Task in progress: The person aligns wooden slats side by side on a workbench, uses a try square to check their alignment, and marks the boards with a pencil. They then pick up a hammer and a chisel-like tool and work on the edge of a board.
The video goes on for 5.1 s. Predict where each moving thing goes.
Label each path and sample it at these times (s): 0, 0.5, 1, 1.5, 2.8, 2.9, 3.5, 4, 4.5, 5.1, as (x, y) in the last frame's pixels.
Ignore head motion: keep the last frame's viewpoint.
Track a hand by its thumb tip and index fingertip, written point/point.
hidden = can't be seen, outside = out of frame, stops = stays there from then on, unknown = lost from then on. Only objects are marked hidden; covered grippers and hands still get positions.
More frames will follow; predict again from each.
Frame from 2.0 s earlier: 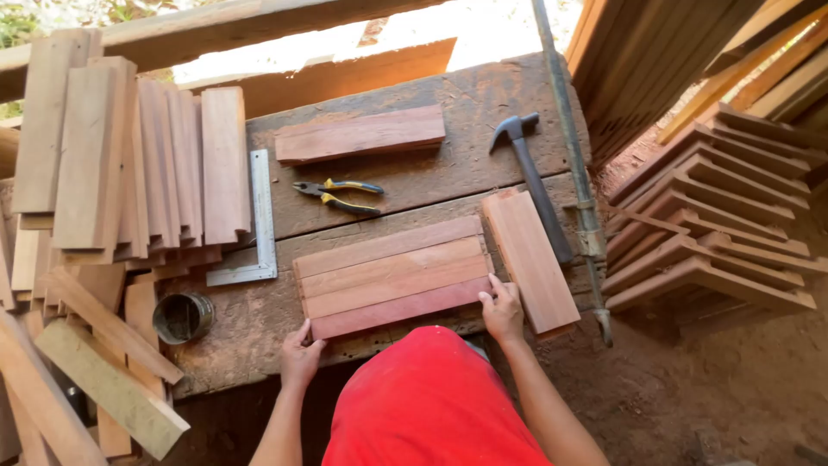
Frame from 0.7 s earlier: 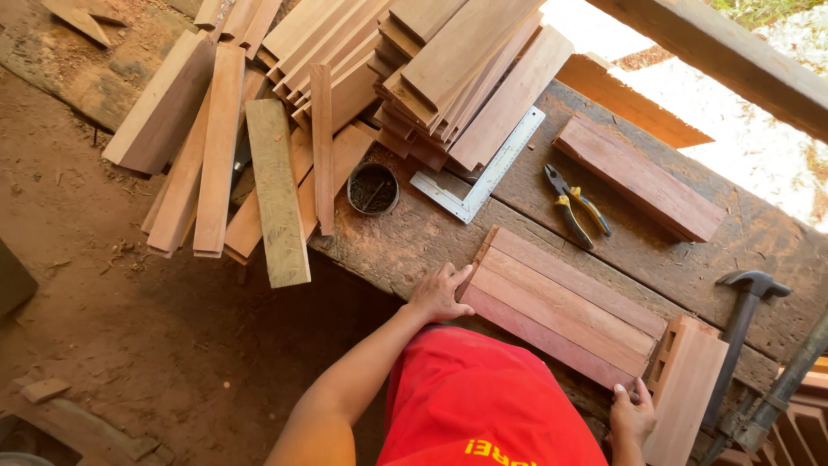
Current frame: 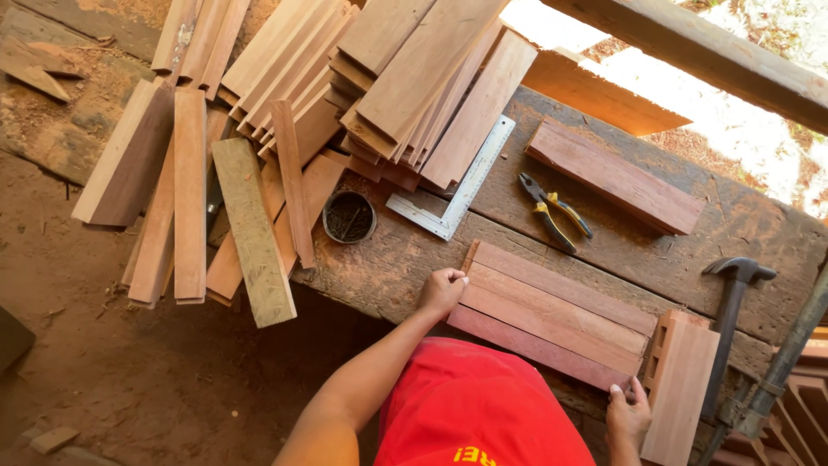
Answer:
metal try square: (475, 185) (475, 185) (475, 185) (475, 185) (475, 185) (475, 185) (475, 185) (487, 194) (474, 219) (466, 280)
set of side-by-side wooden slats: (551, 317) (530, 318) (521, 323) (526, 321) (554, 334) (551, 333) (565, 326) stops
left hand: (464, 281)/(463, 281) (460, 272)/(457, 262) (452, 268)/(447, 265) (445, 269)/(440, 266) (462, 268)/(456, 270) (459, 274)/(452, 270) (470, 338)/(460, 292) (471, 239)/(456, 226) (453, 259)/(440, 241) (452, 308)/(440, 290)
right hand: (616, 389)/(633, 378) (622, 378)/(639, 372) (614, 355)/(631, 344) (614, 356)/(629, 346) (625, 414)/(637, 409) (621, 407)/(629, 403) (632, 396)/(638, 393) (633, 414)/(644, 412) (621, 425)/(629, 420) (588, 385)/(610, 367)

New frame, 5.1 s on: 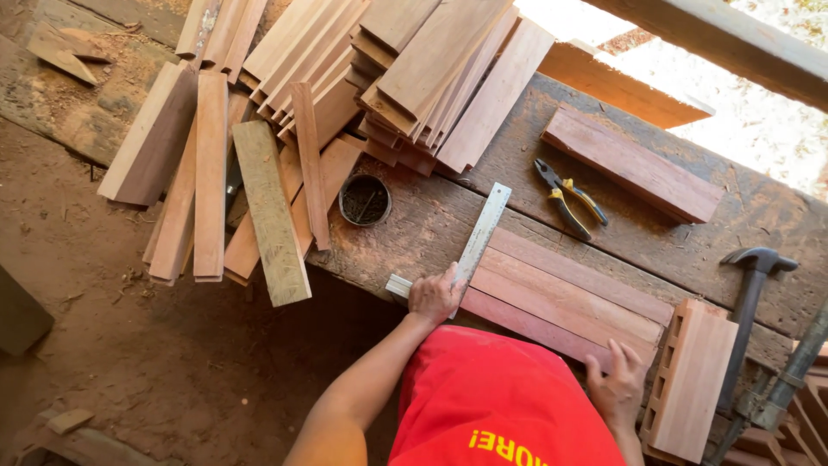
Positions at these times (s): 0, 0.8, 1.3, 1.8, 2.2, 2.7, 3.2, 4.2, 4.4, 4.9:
metal try square: (474, 252) (470, 225) (453, 252) (472, 252) (473, 251) (472, 251) (466, 252) stops
left hand: (460, 279)/(449, 263) (436, 287)/(444, 255) (430, 304)/(433, 280) (453, 302)/(455, 278) (453, 306)/(454, 279) (451, 304)/(449, 278) (442, 307)/(440, 280) (451, 311)/(452, 287) stops
right hand: (589, 356)/(610, 340) (561, 355)/(578, 326) (562, 354)/(578, 325) (565, 356)/(579, 325) (571, 356)/(580, 326) (570, 358)/(571, 295) (566, 355)/(564, 298) (573, 360)/(570, 298) stops

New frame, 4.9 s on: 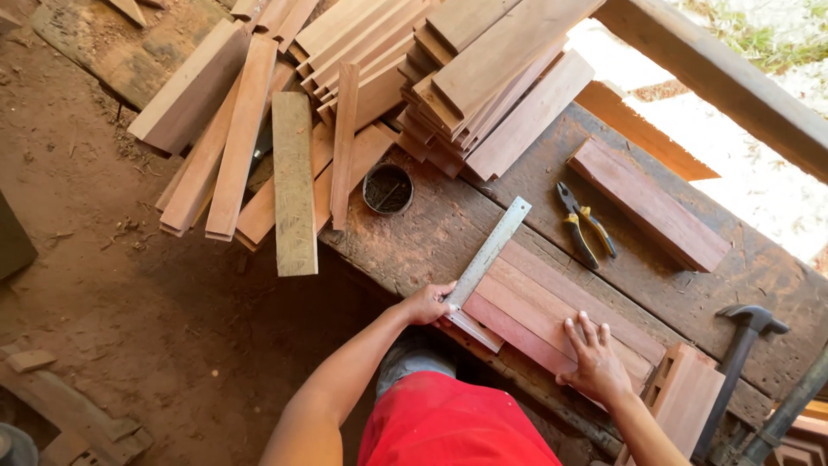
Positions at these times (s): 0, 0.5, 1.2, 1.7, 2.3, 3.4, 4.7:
metal try square: (481, 263) (482, 261) (482, 262) (480, 257) (473, 258) (566, 293) (588, 361)
set of side-by-side wooden slats: (559, 321) (557, 322) (562, 325) (555, 318) (546, 316) (594, 354) (594, 354)
left hand: (453, 309)/(457, 286) (452, 307)/(456, 284) (452, 309)/(455, 288) (451, 301)/(456, 277) (443, 305)/(449, 282) (490, 347)/(510, 319) (567, 435)/(607, 391)
right hand: (561, 382)/(568, 321) (550, 373)/(567, 321) (553, 363)/(569, 323) (547, 360)/(567, 319) (541, 358)/(566, 307) (579, 438)/(610, 404) (560, 412)/(559, 406)

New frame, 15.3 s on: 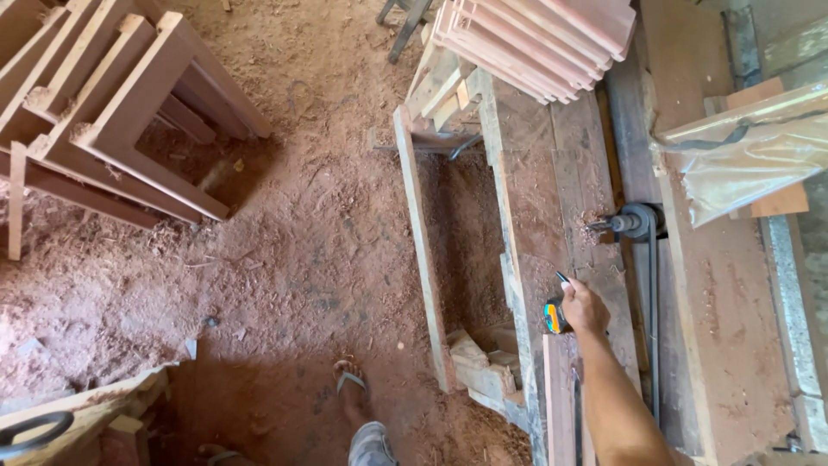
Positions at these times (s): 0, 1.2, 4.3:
dark pencil: (564, 280) hidden outside
left hand: (120, 447)/(85, 383) outside outside
right hand: (570, 287)/(567, 279) outside outside

